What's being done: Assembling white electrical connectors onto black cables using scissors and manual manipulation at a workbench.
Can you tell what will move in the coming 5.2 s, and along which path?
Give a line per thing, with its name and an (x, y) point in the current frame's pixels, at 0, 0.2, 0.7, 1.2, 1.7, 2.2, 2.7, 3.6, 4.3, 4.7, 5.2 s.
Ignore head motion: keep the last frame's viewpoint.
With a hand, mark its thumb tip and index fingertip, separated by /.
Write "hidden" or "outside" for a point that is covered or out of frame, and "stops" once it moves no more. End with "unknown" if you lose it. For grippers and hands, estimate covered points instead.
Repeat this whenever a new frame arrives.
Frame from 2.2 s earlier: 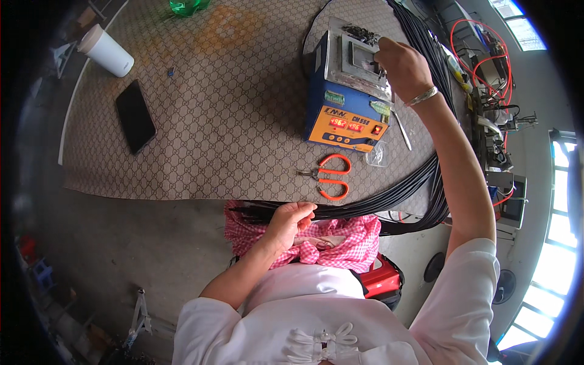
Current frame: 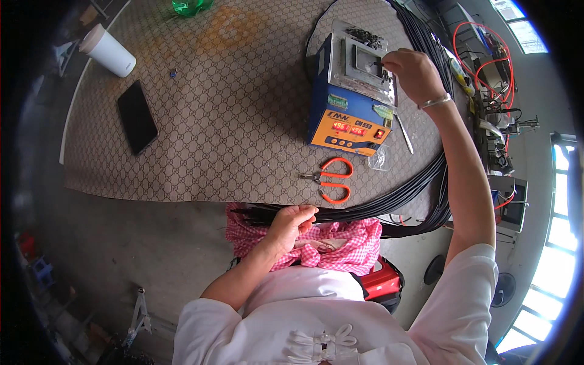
black cable: (381, 66) (388, 78) (381, 189) (366, 177) (364, 179) (357, 183) (355, 187) (407, 183) (411, 152) stops
left hand: (312, 209)/(316, 213) (318, 217)/(320, 220) (335, 160)/(351, 161) (341, 157)/(361, 165) (351, 172)/(361, 172) (354, 178)/(358, 174) (337, 169)/(351, 174) (333, 158)/(344, 157) (309, 178)/(318, 177) stops
right hand: (388, 62)/(385, 59) (395, 82)/(390, 76) (380, 160)/(375, 155) (372, 177)/(367, 171) (369, 178)/(364, 174) (361, 185)/(354, 182) (365, 188)/(359, 182) (396, 127)/(389, 121) (386, 70)/(384, 69) (383, 70)/(382, 69) (391, 75)/(388, 76)

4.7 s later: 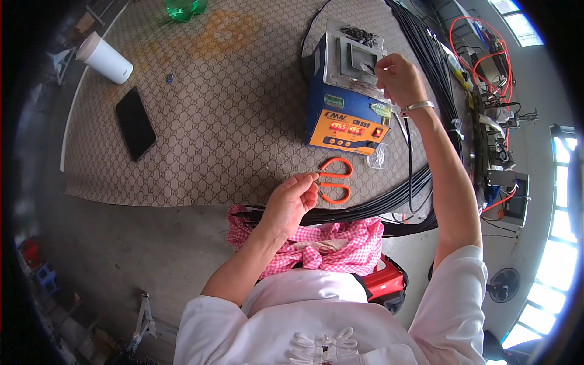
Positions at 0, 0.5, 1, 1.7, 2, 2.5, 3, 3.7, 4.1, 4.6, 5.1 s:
orange-handled scissors: (330, 180) (330, 180) (330, 180) (330, 180) (330, 180) (330, 180) (330, 180) (322, 183) (348, 198) (343, 199) (340, 200)
black cable: (410, 146) (411, 147) (407, 153) (406, 150) (393, 164) (361, 195) (343, 178) (321, 214) (316, 215) stops
left hand: (307, 178)/(315, 177) (310, 180)/(319, 179) (314, 183)/(320, 182) (311, 181)/(317, 181) (317, 178)/(323, 176) (343, 170)/(347, 159) (331, 170)/(336, 160) (302, 171)/(313, 162) (299, 172)/(309, 162) stops
right hand: (379, 68)/(378, 67) (387, 72)/(384, 73) (386, 74)/(385, 73) (380, 69)/(380, 69) (383, 96)/(376, 100) (361, 161)/(359, 152) (341, 181)/(345, 173) (329, 180)/(325, 161) (338, 193)/(327, 188) (332, 199)/(323, 195) (330, 200)/(327, 192)

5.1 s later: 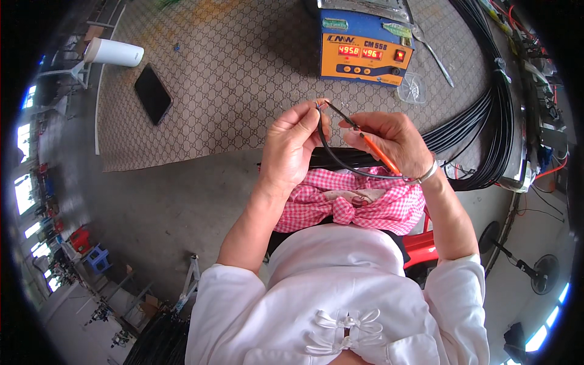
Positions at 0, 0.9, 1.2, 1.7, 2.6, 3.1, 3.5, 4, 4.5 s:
orange-handled scissors: (364, 137) (350, 110) (360, 106) stops
black cable: (334, 158) (339, 158) (350, 157) (381, 171) hidden hidden hidden hidden hidden
black cable: hidden hidden hidden hidden hidden (438, 142) (424, 167) (350, 187) (350, 195)
left hand: (312, 110)/(325, 99) (319, 112)/(328, 107) (326, 112)/(333, 105) (361, 121)/(370, 119) (380, 174)/(385, 167) (411, 171)/(420, 151) (359, 187)/(361, 174) (341, 192)/(341, 183) (315, 199)/(310, 196)
right hand: (349, 136)/(350, 128) (358, 113)/(353, 94) (349, 146)/(347, 147) (377, 165)/(378, 169) (444, 197)/(445, 195) (463, 127)/(462, 139) (498, 143)/(494, 152) (364, 193)/(365, 180) (381, 200)/(380, 191)

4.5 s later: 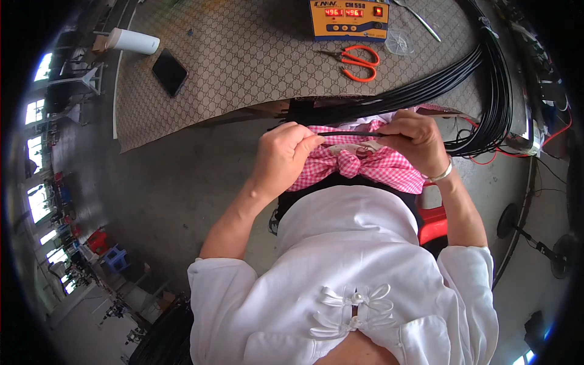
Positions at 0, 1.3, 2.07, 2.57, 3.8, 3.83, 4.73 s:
black cable: (351, 134) (358, 113) (366, 114) (363, 113) (365, 110) (364, 110) (361, 115)
left hand: (317, 140)/(312, 137) (338, 98)/(344, 98) (351, 104)/(359, 101) (349, 106)/(349, 100) (338, 93)/(349, 101) stops
right hand: (383, 140)/(381, 131) (364, 120)/(362, 123) (376, 114)/(369, 120) (366, 120)/(369, 120) (370, 112)/(368, 114) (370, 112)/(369, 114) (367, 121)/(367, 121)

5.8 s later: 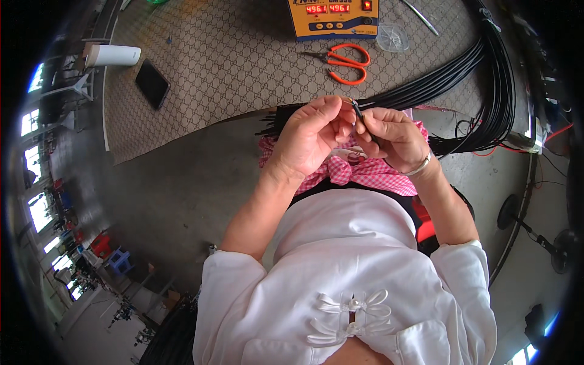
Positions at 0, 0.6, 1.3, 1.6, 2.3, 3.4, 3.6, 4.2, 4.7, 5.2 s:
black cable: (363, 120) (421, 130) (464, 124) (467, 126) (465, 133) (404, 88) (405, 89) (356, 50) (432, 78) (461, 60)
right hand: (371, 113)/(361, 127) (395, 79)/(389, 81) (414, 44)/(418, 44) (418, 42)/(420, 40) (419, 41)/(418, 38) (371, 52)/(369, 46) (368, 52)/(369, 47) (363, 54)/(367, 49) (371, 10)/(370, 2) outside

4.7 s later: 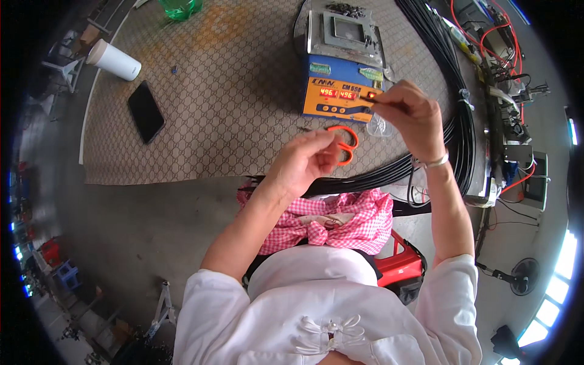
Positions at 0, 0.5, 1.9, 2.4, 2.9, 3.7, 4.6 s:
black cable: (412, 173) (436, 153) (364, 37) (371, 38) (367, 39) (417, 129) (384, 160)
left hand: (326, 132)/(337, 141) (310, 154)/(314, 156) unknown
right hand: (378, 107)/(379, 100) (380, 32)/(378, 33) (372, 27)/(365, 27) (372, 29)/(374, 29) (370, 32)/(371, 35) (386, 56)/(378, 63) (371, 107)/(360, 106)

